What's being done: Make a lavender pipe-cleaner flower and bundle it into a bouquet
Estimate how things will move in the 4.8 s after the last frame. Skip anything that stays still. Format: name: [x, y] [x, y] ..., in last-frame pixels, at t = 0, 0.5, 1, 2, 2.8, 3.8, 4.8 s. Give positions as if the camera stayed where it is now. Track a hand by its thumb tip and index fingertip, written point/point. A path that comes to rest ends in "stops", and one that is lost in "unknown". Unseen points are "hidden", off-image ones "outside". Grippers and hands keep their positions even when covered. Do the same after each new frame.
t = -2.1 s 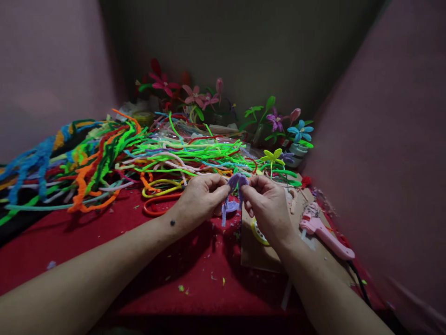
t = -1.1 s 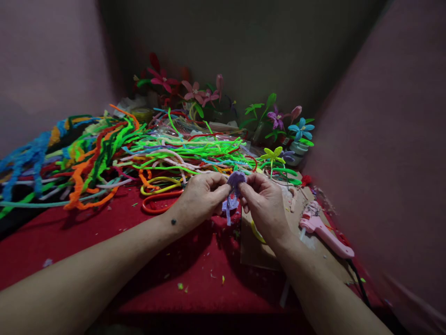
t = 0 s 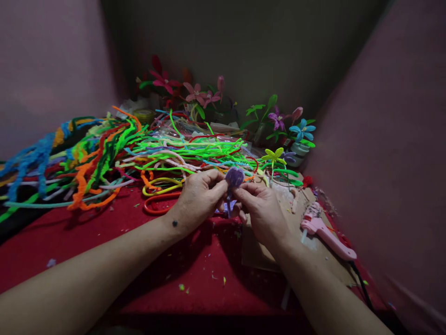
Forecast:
lavender pipe-cleaner petal: [234, 178] [235, 178] [235, 187] [235, 189] [235, 193] [235, 192] [248, 181]
left hand: [229, 185]/[229, 192] [237, 181]/[235, 175] [235, 182]/[235, 179] [233, 184]/[236, 183] [232, 186]/[235, 186] [232, 185]/[237, 187] [213, 149]/[205, 156]
right hand: [231, 188]/[233, 199] [234, 190]/[233, 202] [233, 195]/[228, 204] [233, 201]/[235, 204] [232, 203]/[236, 210] [234, 200]/[239, 207] [261, 188]/[253, 186]

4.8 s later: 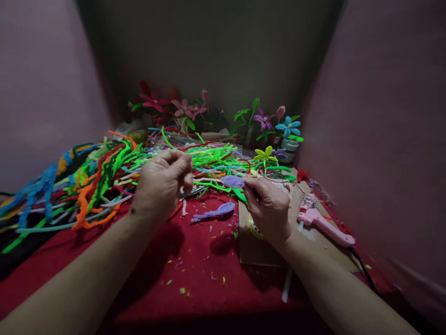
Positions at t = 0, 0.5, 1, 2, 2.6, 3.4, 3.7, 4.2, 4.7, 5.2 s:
lavender pipe-cleaner petal: [233, 181] [233, 184] [232, 186] [231, 185] [230, 186] [237, 176] [229, 183] [228, 189] [225, 193] [225, 198]
left hand: [196, 157]/[189, 165] [120, 111]/[114, 139] [125, 121]/[128, 138] [223, 185]/[224, 181] [227, 186]/[227, 182] [224, 182]/[221, 181] [228, 186]/[225, 191] [225, 185]/[220, 179] [221, 189]/[224, 189] [223, 192]/[224, 195]
right hand: [247, 186]/[239, 185] [248, 188]/[241, 184] [246, 189]/[243, 186] [245, 192]/[240, 194] [245, 193]/[237, 190] [239, 188]/[245, 187] [231, 194]/[237, 195] [230, 199]/[235, 200] [227, 203]/[230, 205] [229, 207]/[226, 211]

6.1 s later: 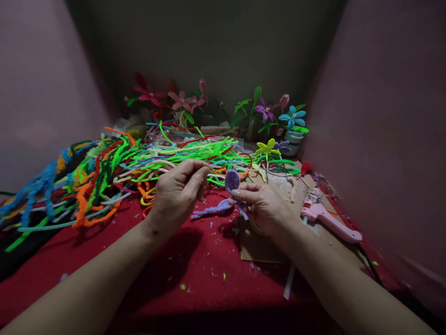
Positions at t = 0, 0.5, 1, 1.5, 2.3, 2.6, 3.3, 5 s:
lavender pipe-cleaner petal: [232, 181] [236, 176] [234, 181] [225, 171] [221, 174] [215, 168] stops
pink hot glue gun: [318, 210] [318, 210] [318, 210] [317, 209] [341, 197] [308, 163] [258, 183] [257, 185]
left hand: [209, 172]/[214, 172] [235, 190]/[236, 189] [235, 199]/[238, 194] [228, 192]/[222, 192] [226, 189]/[224, 193] [220, 183]/[220, 187] [216, 182]/[214, 185] [219, 183]/[219, 190]
right hand: [230, 193]/[236, 195] [236, 192]/[237, 182] [232, 199]/[234, 183] [307, 208]/[300, 193] [330, 212]/[325, 201] [296, 174]/[294, 169] [246, 192]/[240, 168] [243, 192]/[235, 167]

